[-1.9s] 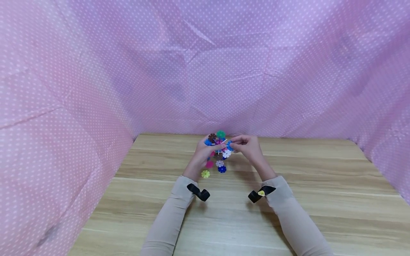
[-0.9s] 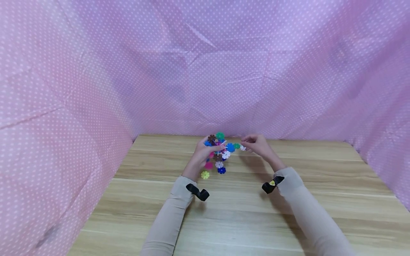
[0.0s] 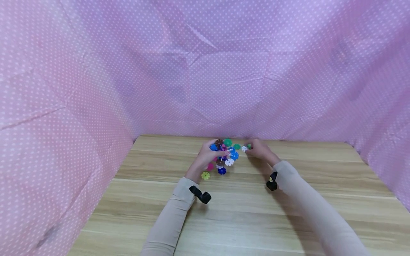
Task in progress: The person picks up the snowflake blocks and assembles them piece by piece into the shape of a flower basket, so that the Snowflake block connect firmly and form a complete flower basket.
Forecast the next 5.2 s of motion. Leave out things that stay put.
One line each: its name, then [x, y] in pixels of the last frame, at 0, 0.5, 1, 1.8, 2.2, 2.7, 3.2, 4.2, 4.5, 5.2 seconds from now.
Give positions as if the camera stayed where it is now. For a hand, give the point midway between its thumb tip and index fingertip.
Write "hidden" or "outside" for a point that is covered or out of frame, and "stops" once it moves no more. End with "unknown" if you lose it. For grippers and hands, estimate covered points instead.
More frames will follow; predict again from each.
multicolored snowflake block assembly: [224, 152] [225, 153] [224, 151] [225, 151] [225, 151] [224, 151] [225, 151] [225, 149] [228, 145] [235, 141]
white snowflake block: [244, 149] [247, 151] [238, 143] [234, 144] [234, 145] [233, 145] [233, 144] hidden hidden hidden
left hand: [225, 148] [227, 149] [225, 144] [227, 146] [227, 145] [228, 146] [228, 145] [224, 139] [225, 138] [226, 134]
right hand: [245, 150] [248, 151] [240, 142] [235, 144] [235, 144] [234, 144] [234, 144] [224, 155] [228, 151] [233, 147]

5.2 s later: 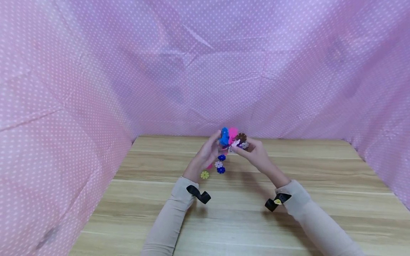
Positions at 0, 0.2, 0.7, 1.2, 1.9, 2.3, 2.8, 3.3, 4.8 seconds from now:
multicolored snowflake block assembly: [233, 141] [234, 142] [228, 144] [217, 142] [219, 145] [220, 146] stops
dark blue snowflake block: [220, 170] [220, 170] [220, 170] [220, 170] [221, 169] [230, 168] [238, 155] [236, 137] [232, 141]
left hand: [224, 134] [227, 137] [227, 139] [215, 135] [216, 136] [217, 137] [218, 138] [220, 139] [221, 140]
right hand: [232, 146] [233, 144] [235, 145] [226, 168] [220, 172] [229, 169] [239, 155] [237, 136] [232, 140]

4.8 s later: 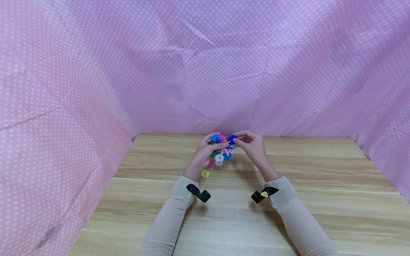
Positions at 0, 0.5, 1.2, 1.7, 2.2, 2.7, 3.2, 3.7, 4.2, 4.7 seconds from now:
dark blue snowflake block: [233, 139] [232, 139] [231, 138] [228, 141] [229, 143] [230, 145] [232, 147] stops
light green snowflake block: [246, 144] [246, 144] [246, 144] [246, 144] [246, 144] [246, 145] [251, 152] [242, 140] [233, 138] [231, 139]
left hand: [222, 139] [221, 139] [217, 134] [215, 134] [216, 134] [218, 135] [220, 137] stops
right hand: [233, 138] [234, 138] [232, 138] [240, 136] [247, 144] [247, 147] [250, 155] [242, 139] [233, 136] [231, 137]

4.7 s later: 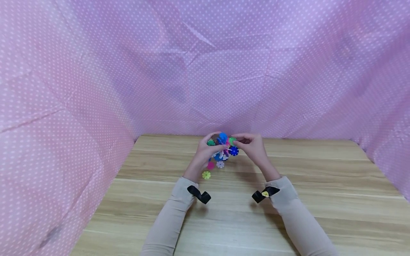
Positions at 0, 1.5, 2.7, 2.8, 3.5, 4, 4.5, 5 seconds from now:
dark blue snowflake block: [234, 151] [231, 150] [226, 153] [226, 153] [229, 157] [231, 160] [233, 161] [234, 162]
light green snowflake block: [232, 142] [231, 142] [229, 145] [229, 145] [233, 148] [235, 152] stops
green snowflake block: hidden hidden [238, 146] [238, 146] [245, 152] [239, 142] [235, 144] [232, 146]
left hand: [223, 140] [219, 138] [217, 139] [217, 139] [221, 142] [224, 145] [225, 146] [227, 147]
right hand: [233, 140] [233, 138] [237, 147] [237, 148] [245, 151] [239, 140] [234, 142] [233, 143]

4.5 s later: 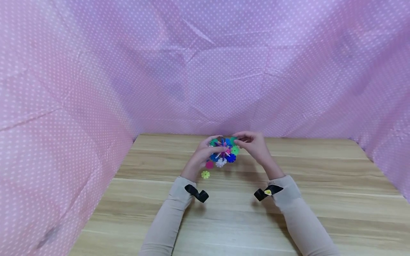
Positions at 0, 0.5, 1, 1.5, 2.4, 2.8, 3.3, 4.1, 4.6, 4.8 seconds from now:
multicolored snowflake block assembly: [224, 151] [224, 152] [223, 150] [222, 145] [218, 145] [214, 143] [211, 140] [212, 140] [213, 146] [214, 147]
dark blue snowflake block: [231, 158] [232, 159] [230, 158] [229, 153] [218, 155] [214, 153] [210, 149] [211, 150] [213, 155] [214, 157]
light green snowflake block: [235, 150] [236, 152] [234, 150] [234, 147] [227, 153] [223, 150] [219, 147] [220, 148] [222, 153] [222, 154]
green snowflake block: [233, 142] [230, 143] [229, 141] [230, 138] [227, 144] [225, 141] [221, 138] [222, 139] [224, 143] [225, 146]
left hand: [224, 143] [225, 145] [224, 143] [221, 138] [217, 135] [212, 134] [209, 131] [211, 132] [213, 137] [213, 138]
right hand: [232, 140] [231, 141] [229, 140] [232, 137] [229, 140] [237, 137] [233, 147] [232, 151] [237, 151] [237, 144]

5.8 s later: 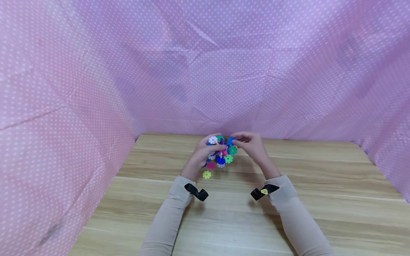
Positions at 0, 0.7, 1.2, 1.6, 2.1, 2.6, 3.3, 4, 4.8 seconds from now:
multicolored snowflake block assembly: [221, 150] [222, 150] [223, 146] [221, 143] [217, 144] [210, 138] [213, 139] [218, 148] [220, 150]
dark blue snowflake block: [220, 160] [221, 161] [221, 156] [215, 152] [211, 152] [204, 146] [205, 147] [210, 155] [212, 156]
light green snowflake block: [229, 159] [229, 160] [230, 156] [224, 154] [219, 154] [212, 148] [213, 150] [218, 159] [219, 161]
green snowflake block: [233, 150] [234, 151] [235, 148] [231, 148] [227, 149] [220, 144] [221, 147] [226, 156] [227, 159]
sky blue snowflake block: [231, 142] [230, 142] [233, 140] [231, 139] [228, 141] [222, 135] [224, 138] [230, 149] [232, 151]
pink snowflake block: [228, 151] [228, 151] [228, 151] [228, 151] [228, 151] [228, 151] [227, 152] [237, 145] [232, 141]
left hand: [223, 141] [224, 141] [220, 139] [217, 134] [215, 136] [208, 130] [211, 132] [218, 140] [220, 142]
right hand: [231, 139] [230, 140] [233, 138] [232, 139] [230, 139] [232, 149] [226, 152] [237, 145] [232, 140]

